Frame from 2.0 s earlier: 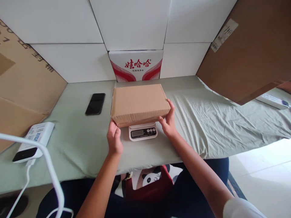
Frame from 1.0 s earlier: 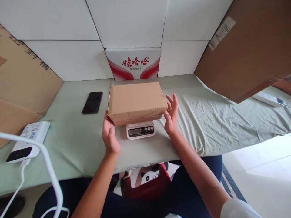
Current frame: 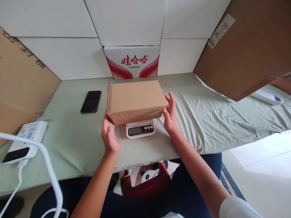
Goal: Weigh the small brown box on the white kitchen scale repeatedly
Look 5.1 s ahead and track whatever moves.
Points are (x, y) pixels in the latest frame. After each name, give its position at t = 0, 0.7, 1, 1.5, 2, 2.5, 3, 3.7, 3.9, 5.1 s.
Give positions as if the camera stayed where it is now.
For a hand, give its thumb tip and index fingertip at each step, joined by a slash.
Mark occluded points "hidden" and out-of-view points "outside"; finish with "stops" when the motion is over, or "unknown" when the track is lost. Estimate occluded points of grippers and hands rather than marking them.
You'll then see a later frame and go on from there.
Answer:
small brown cardboard box: (136, 102) (136, 102) (136, 102) (136, 101) (133, 75) (134, 85) stops
left hand: (110, 124)/(109, 111) (110, 125)/(109, 111) (110, 125)/(109, 111) (113, 125)/(114, 112) (105, 93)/(113, 87) (111, 94)/(117, 90) (108, 93)/(113, 89) (110, 94)/(114, 90) stops
right hand: (163, 110)/(169, 92) (164, 109)/(170, 92) (165, 109)/(169, 93) (159, 113)/(164, 94) (151, 89)/(157, 72) (148, 91)/(151, 80) (151, 90)/(156, 81) (152, 91)/(155, 81) stops

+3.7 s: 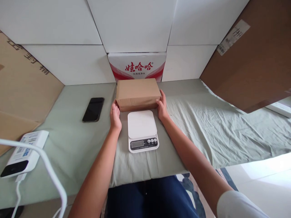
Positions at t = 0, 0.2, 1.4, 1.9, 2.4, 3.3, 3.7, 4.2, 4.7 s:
small brown cardboard box: (138, 94) (138, 94) (138, 94) (138, 94) (137, 91) (140, 109) (141, 112) stops
left hand: (113, 105)/(117, 98) (113, 104)/(118, 98) (115, 105)/(118, 98) (115, 105)/(119, 99) (115, 108)/(118, 100) (112, 139)/(115, 121) (113, 141)/(116, 124) (108, 141)/(109, 122) (108, 140)/(113, 122)
right hand: (156, 100)/(159, 90) (156, 100)/(159, 90) (156, 99)/(158, 90) (154, 101)/(155, 90) (153, 105)/(158, 90) (159, 125)/(168, 104) (162, 129)/(170, 107) (168, 128)/(175, 106) (168, 127)/(171, 105)

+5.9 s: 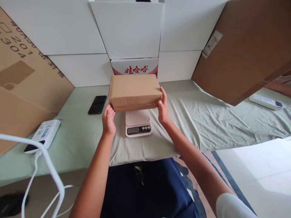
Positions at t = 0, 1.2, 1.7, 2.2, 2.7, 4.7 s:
left hand: (108, 109)/(113, 100) (114, 97)/(118, 95) (114, 97)/(119, 96) (115, 97)/(119, 96) (115, 97)/(119, 96) (111, 120)/(114, 109)
right hand: (158, 101)/(160, 87) (154, 94)/(157, 86) (153, 93)/(154, 87) stops

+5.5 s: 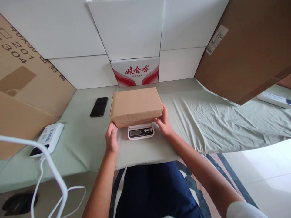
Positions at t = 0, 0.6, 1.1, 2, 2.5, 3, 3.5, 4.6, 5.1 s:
small brown cardboard box: (136, 107) (136, 106) (137, 96) (135, 93) (135, 92) (132, 87) (134, 105) stops
left hand: (113, 129)/(116, 117) (109, 130)/(112, 117) (110, 118)/(114, 107) (115, 100)/(119, 97) (117, 101)/(120, 98) unknown
right hand: (155, 119)/(158, 103) (159, 117)/(162, 102) (156, 110)/(164, 90) (154, 97)/(162, 87) (148, 100)/(153, 86) (149, 109)/(156, 91) (154, 121)/(160, 102) (158, 115)/(160, 98) (160, 113)/(162, 97)

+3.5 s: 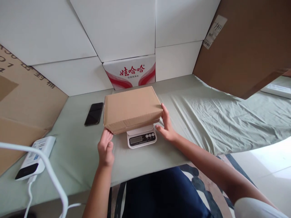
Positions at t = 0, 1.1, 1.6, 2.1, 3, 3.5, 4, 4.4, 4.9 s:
small brown cardboard box: (132, 109) (135, 110) (134, 110) (135, 109) (135, 93) stops
left hand: (111, 141)/(107, 125) (110, 138)/(112, 125) (108, 137)/(109, 124) (110, 137)/(112, 123) (120, 108)/(118, 104) (104, 109)/(98, 106) (109, 108)/(106, 104) (114, 109)/(110, 104) (118, 107)/(118, 101)
right hand: (156, 126)/(161, 104) (160, 119)/(160, 100) (162, 116)/(163, 98) (160, 118)/(161, 100) (149, 98)/(153, 86) (154, 95)/(161, 84) (156, 94)/(159, 87) (156, 94)/(157, 88) (153, 96)/(153, 87)

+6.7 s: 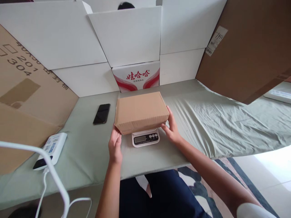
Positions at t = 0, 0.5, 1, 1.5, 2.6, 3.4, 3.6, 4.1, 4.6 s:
small brown cardboard box: (141, 112) (141, 112) (138, 90) (139, 97) (139, 98) (139, 92) (138, 98) (141, 112) (141, 112)
left hand: (118, 136)/(115, 123) (116, 139)/(117, 125) (115, 107)/(119, 102) (121, 107)/(124, 103) (121, 106)/(125, 105) (123, 111)/(124, 103) (121, 127)/(121, 113) (121, 140)/(121, 124) (118, 140)/(114, 124)
right hand: (162, 125)/(167, 106) (164, 123)/(168, 107) (157, 102)/(161, 88) (151, 102)/(157, 90) (152, 102)/(154, 91) (152, 106)/(160, 90) (156, 117)/(164, 98) (158, 126)/(163, 107) (164, 124)/(169, 106)

